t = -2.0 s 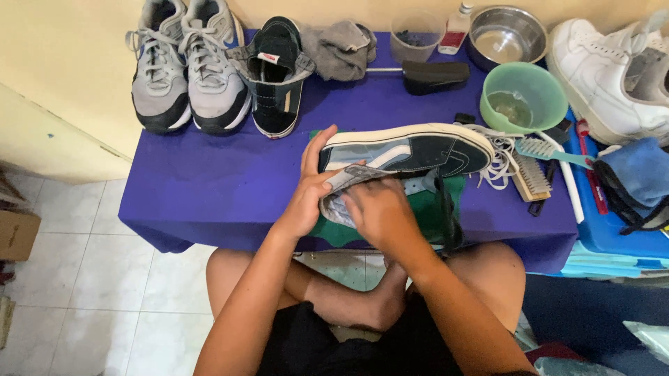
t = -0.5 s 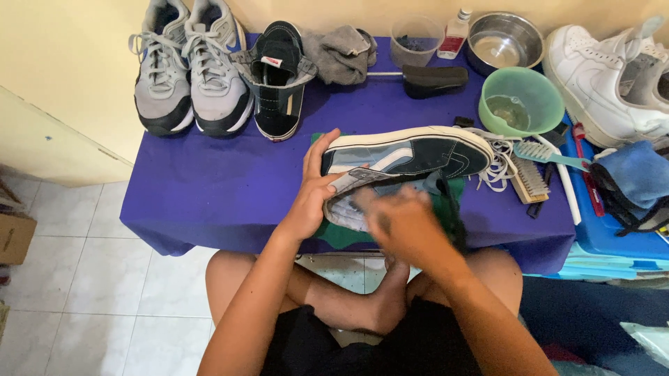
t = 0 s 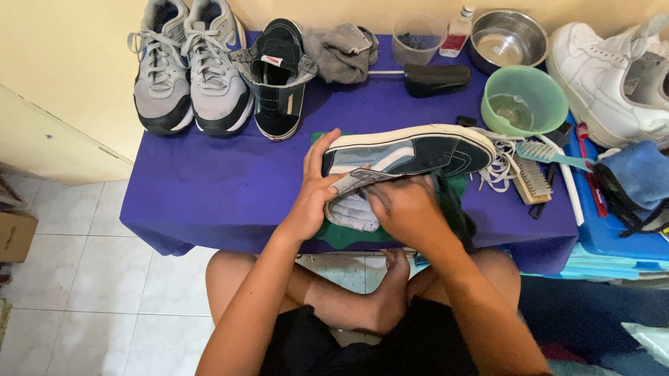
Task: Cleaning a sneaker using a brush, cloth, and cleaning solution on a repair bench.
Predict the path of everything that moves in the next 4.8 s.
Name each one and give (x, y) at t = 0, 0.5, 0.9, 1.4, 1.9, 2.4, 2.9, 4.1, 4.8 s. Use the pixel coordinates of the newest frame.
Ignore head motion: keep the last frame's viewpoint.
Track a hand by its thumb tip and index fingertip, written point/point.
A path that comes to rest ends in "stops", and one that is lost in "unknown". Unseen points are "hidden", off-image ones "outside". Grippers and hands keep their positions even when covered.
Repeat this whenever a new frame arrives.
black and blue high-top sneaker: (402, 165) (396, 168) (403, 166) (386, 168) (383, 169) (400, 168) (401, 163) (408, 164) (406, 162)
black-bristled shoe brush: (389, 191) (435, 183) (428, 95) (426, 101) (424, 107) (423, 113) stops
gray cleaning cloth: (341, 53) (341, 53) (341, 53) (341, 53) (327, 40) outside (414, 259) (350, 216) (392, 217)
right hand: (366, 204)/(374, 195) (453, 185)/(437, 159) (434, 81)/(433, 88) (351, 93)/(349, 82) (336, 63)/(342, 45) outside (422, 240)/(471, 214) (331, 245)/(337, 198) (391, 227)/(401, 183)

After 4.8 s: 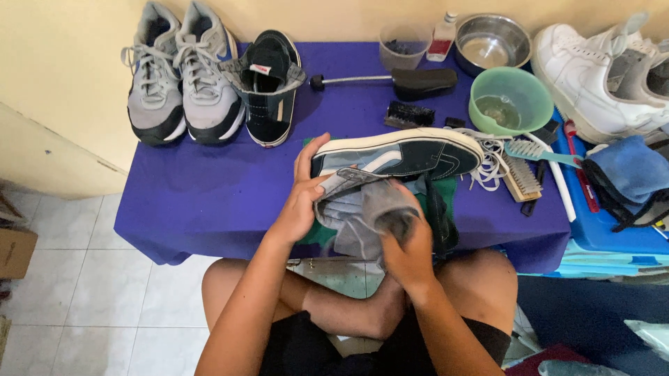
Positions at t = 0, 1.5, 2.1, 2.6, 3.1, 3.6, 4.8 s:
gray cleaning cloth: (374, 217) (356, 226) (339, 230) (396, 233) (344, 209) (337, 226) (334, 214)
right hand: (382, 231)/(389, 187) (354, 245)/(352, 204) (332, 227)/(328, 216) (405, 236)/(388, 198) (343, 210)/(350, 204) (349, 238)/(345, 231) (346, 222)/(346, 197)

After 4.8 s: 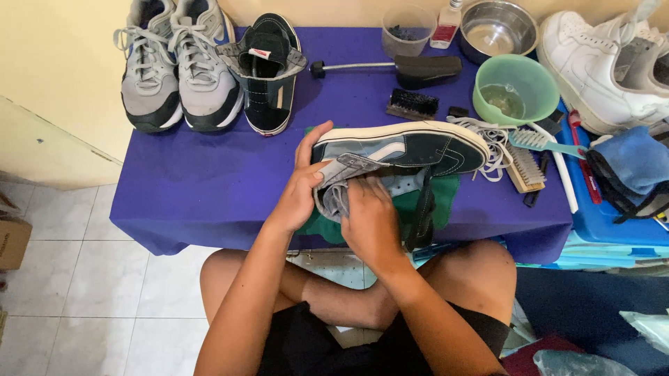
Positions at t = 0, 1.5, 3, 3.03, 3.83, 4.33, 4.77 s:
gray cleaning cloth: (337, 201) (340, 221) (400, 254) (400, 254) (412, 3) (346, 20) (346, 20)
right hand: (347, 210)/(348, 184) (354, 243)/(331, 210) (415, 232)/(416, 211) (421, 230)/(422, 208) outside (434, 102)/(432, 84) (423, 118)/(419, 90)

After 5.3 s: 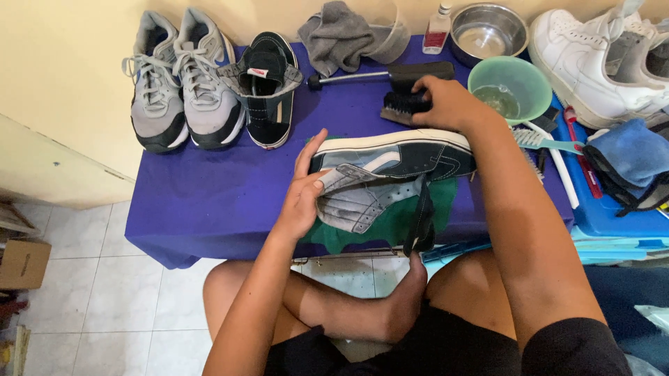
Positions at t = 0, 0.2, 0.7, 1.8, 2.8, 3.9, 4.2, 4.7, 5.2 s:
black and blue high-top sneaker: (390, 171) (389, 169) (393, 169) (394, 168) (393, 170) (331, 172) (325, 169) (327, 164) (334, 166)
left hand: (322, 183)/(347, 171) (323, 182)/(347, 172) (342, 196)/(352, 168) (339, 183)/(353, 171) (334, 181)/(350, 175) (284, 209)/(287, 191) (293, 204)/(297, 191) (303, 205)/(303, 196) (299, 218)/(300, 163)
right hand: (409, 121)/(414, 91) (415, 129)/(414, 98) (420, 116)/(416, 87) (335, 255)/(335, 214) (395, 230)/(379, 223) (364, 223)/(354, 178) (361, 213)/(349, 188) (344, 212)/(329, 203) (406, 165)/(406, 157)

